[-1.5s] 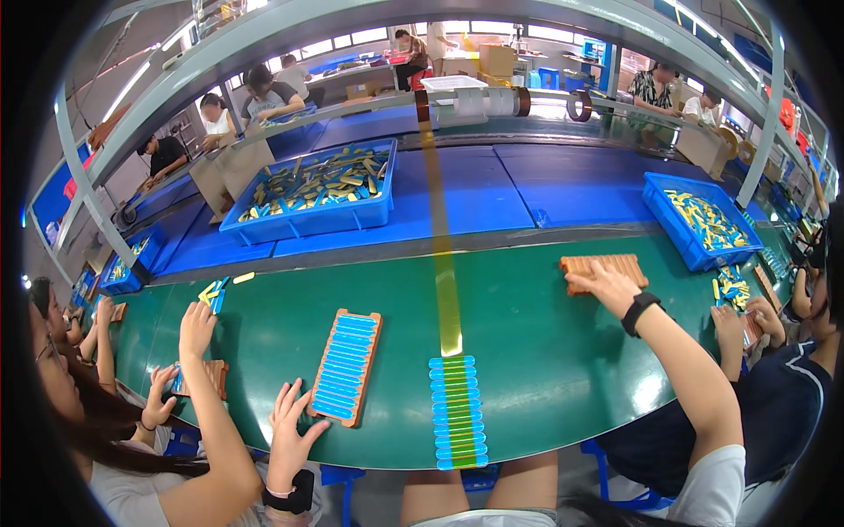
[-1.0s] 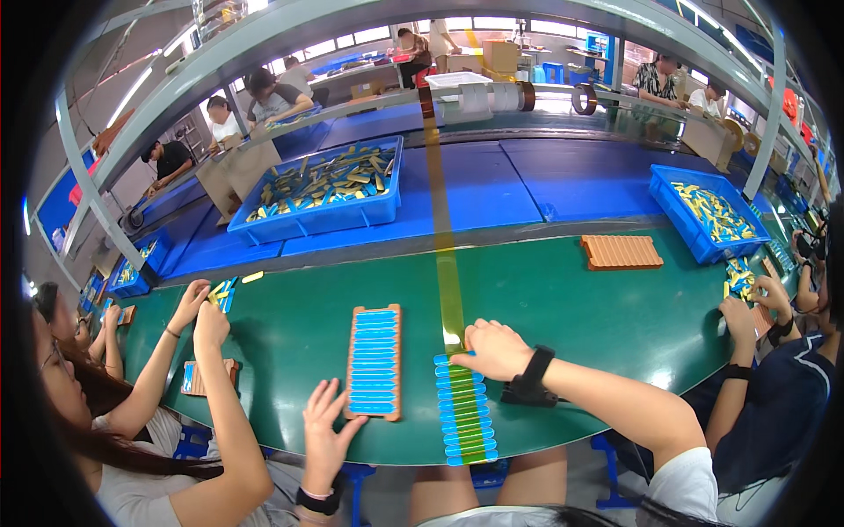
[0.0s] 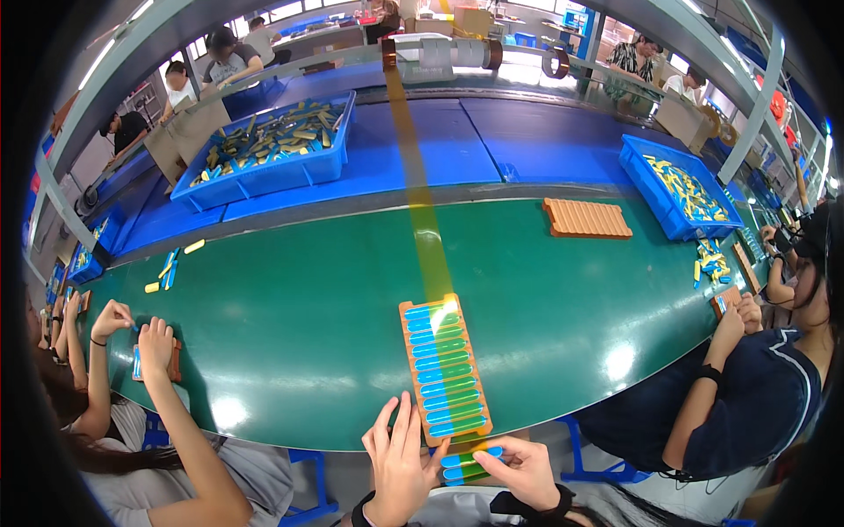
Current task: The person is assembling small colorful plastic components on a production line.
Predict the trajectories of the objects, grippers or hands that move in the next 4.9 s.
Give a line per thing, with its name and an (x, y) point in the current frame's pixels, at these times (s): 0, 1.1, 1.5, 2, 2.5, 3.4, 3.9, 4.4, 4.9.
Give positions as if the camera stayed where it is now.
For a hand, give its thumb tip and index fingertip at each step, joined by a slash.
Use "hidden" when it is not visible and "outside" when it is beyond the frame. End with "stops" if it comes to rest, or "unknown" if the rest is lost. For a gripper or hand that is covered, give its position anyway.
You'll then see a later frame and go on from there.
orange grooved tray: (444, 369) (459, 376) (457, 374) (454, 373) (461, 375) (461, 375) (461, 375) (455, 350) (317, 302)
amber tape strip with blue plastic pieces: (468, 464) (476, 462) (471, 443) (462, 412) (459, 378) (469, 377) (467, 365) (489, 350) (472, 347)
left hand: (442, 446)/(417, 408) (444, 466)/(453, 463) (440, 464)/(447, 462) (446, 466)/(458, 460) (434, 230)/(426, 239) (447, 259)/(448, 270) (437, 249)/(448, 270) (474, 379)/(495, 356) (322, 309)/(343, 277)
right hand: (478, 458)/(480, 451) (494, 447)/(515, 439) (489, 429)/(512, 406) (486, 422)/(494, 402) (474, 433)/(486, 410) (436, 291)/(452, 278) (494, 304)/(493, 297) (504, 296)/(483, 298) (477, 296)/(461, 295)

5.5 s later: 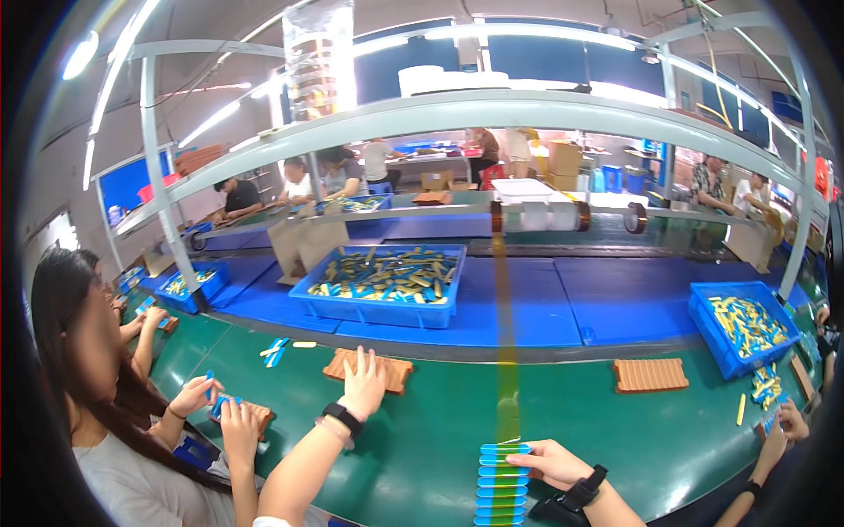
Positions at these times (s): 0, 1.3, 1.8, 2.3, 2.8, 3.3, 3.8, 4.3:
amber tape strip with blue plastic pieces: (502, 484) (489, 482) (493, 490) (494, 489) (484, 498) (475, 492) (491, 515) outside
left hand: (387, 391)/(391, 368) (487, 435)/(487, 446) (488, 439)/(488, 450) (489, 437)/(491, 446) (480, 439)/(481, 448) (461, 423)/(462, 432) (481, 493)/(476, 496) outside
right hand: (513, 458)/(502, 456) (730, 494)/(676, 515) (558, 520)/(564, 514) (648, 404)/(616, 452) (497, 440)/(503, 448) (477, 431)/(476, 443) (495, 494)/(492, 501) (501, 526)/(523, 526)

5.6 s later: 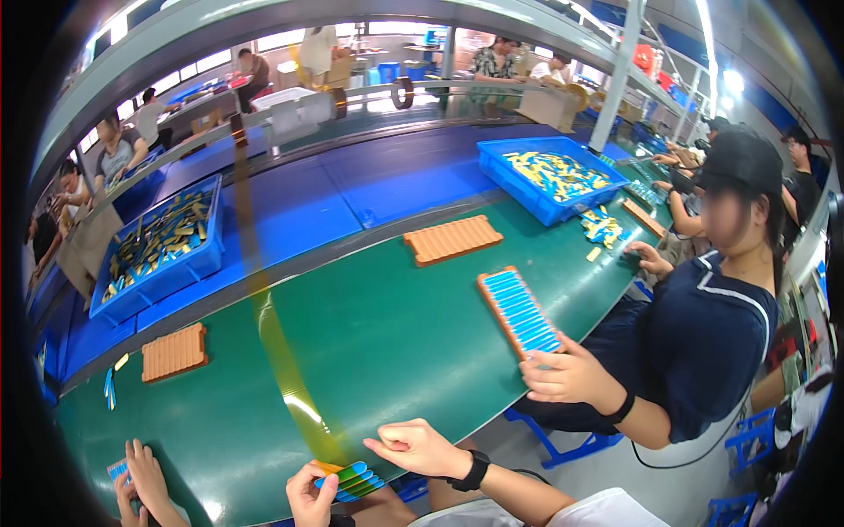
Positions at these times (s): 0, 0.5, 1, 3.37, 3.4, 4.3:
orange grooved tray: (518, 314) (518, 314) (499, 332) (364, 431) (364, 431) (356, 424)
amber tape strip with blue plastic pieces: (353, 481) (352, 478) (361, 480) (431, 500) (430, 501) (399, 466)
left hand: (336, 474)/(336, 476) (337, 473)/(333, 481) (339, 475)/(336, 479) (395, 505)/(354, 476) (393, 506)/(353, 476) (381, 506)/(386, 500)
right hand: (370, 442)/(409, 442) (421, 446)/(437, 443) (500, 389)/(551, 340) (421, 485)/(431, 469) (421, 484)/(432, 468) (395, 457)/(408, 440)

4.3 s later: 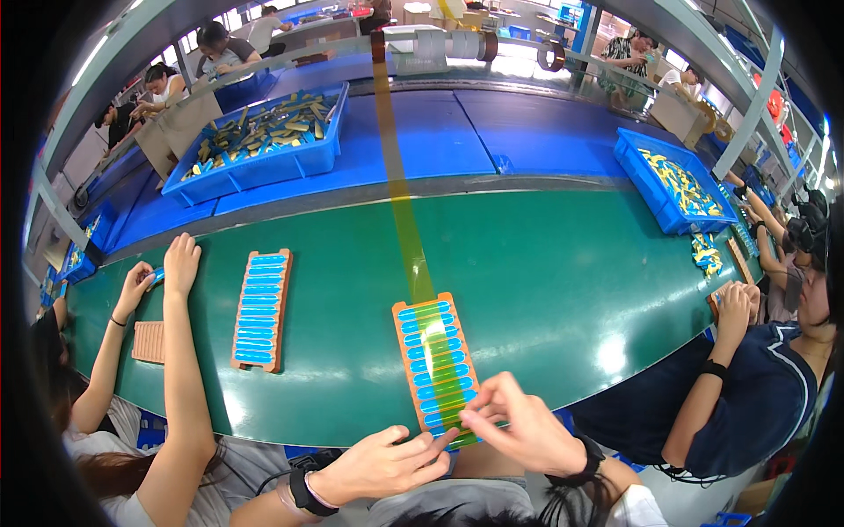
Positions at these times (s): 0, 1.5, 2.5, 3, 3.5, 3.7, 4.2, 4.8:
orange grooved tray: (437, 368) (445, 372) (591, 216) (592, 208) stops
orange grooved tray: (261, 310) (261, 310) (261, 310) (272, 317) (380, 349) (379, 348) (415, 371) (437, 369)
amber tape strip with blue plastic pieces: (451, 422) (449, 373) (417, 375) (407, 377) (460, 357) (464, 404) (457, 460) (460, 459)
left hand: (427, 460)/(437, 456) (417, 258)/(395, 266) (254, 381)/(234, 344) (264, 382)/(253, 350) (382, 420)/(361, 387) (388, 420)/(359, 382) (421, 452)/(393, 410) (425, 454)/(407, 410)
right hand: (474, 414)/(492, 399) (482, 283)/(496, 269) (581, 234)/(557, 218) (389, 329)/(405, 321) (478, 280)/(463, 290) (476, 399)/(467, 399) (464, 453)/(469, 436) (471, 443)/(490, 435)

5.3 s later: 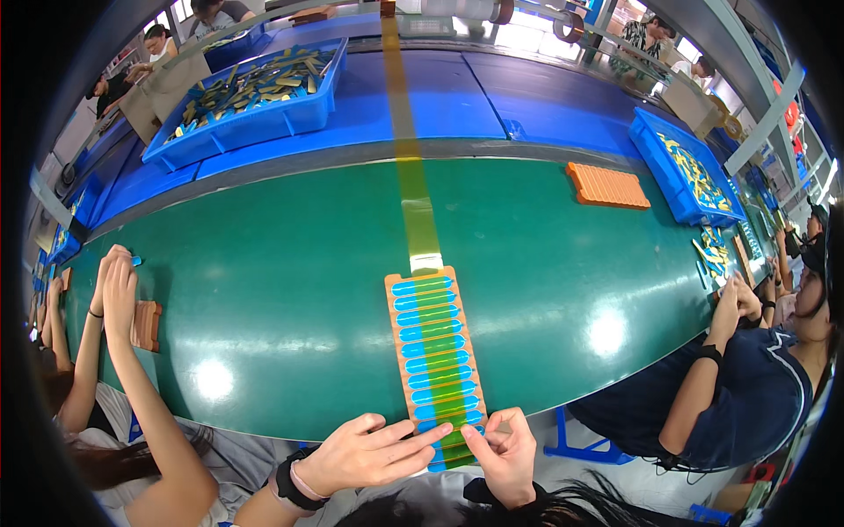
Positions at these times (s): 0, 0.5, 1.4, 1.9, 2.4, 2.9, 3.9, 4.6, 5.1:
orange grooved tray: (435, 353) (431, 352) (431, 357) (431, 357) (431, 357) (410, 357) (249, 204) stops
amber tape strip with blue plastic pieces: (451, 445) (446, 414) (436, 357) (445, 357) (440, 354) (459, 338) (428, 357) (440, 417) (439, 407)
left hand: (418, 451)/(418, 452) (415, 452)/(417, 451) (417, 191)/(424, 201) (420, 205)/(428, 213) (429, 215)/(395, 207) (429, 362)/(471, 333) (416, 270)/(411, 282) (435, 431)/(430, 426) (430, 415)/(422, 410)
right hand: (466, 432)/(489, 426) (463, 417)/(487, 400) (426, 414)/(455, 388) (406, 263)/(426, 252) (477, 257)/(493, 244) (520, 245)/(477, 255) (431, 259)/(424, 284) (457, 430)/(458, 423) (454, 412)/(456, 409)

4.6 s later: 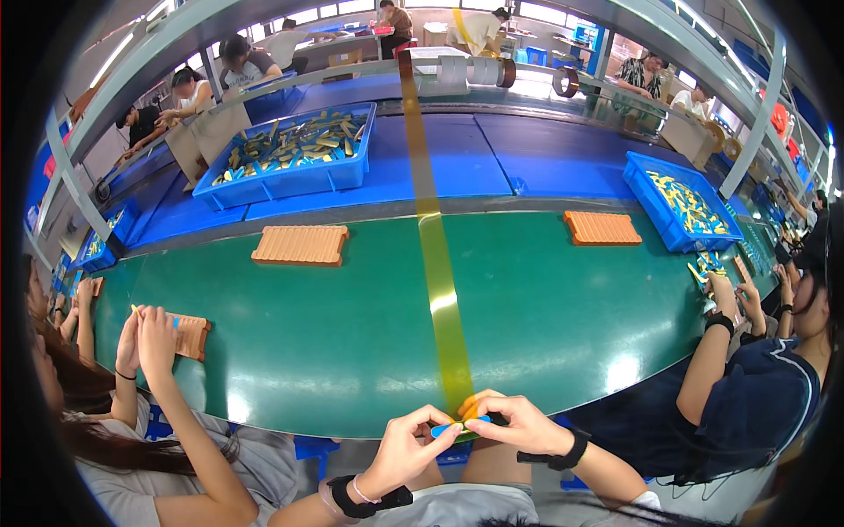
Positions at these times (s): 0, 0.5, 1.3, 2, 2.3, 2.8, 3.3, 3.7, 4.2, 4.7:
right hand: (472, 427)/(473, 425) (470, 414)/(472, 414) (468, 409)/(470, 414) (471, 409)/(480, 416) (473, 411)/(475, 416) (469, 417)/(470, 421) (486, 400)/(472, 415) (483, 399)/(482, 402) (482, 408)/(513, 414) (589, 403)/(638, 375)

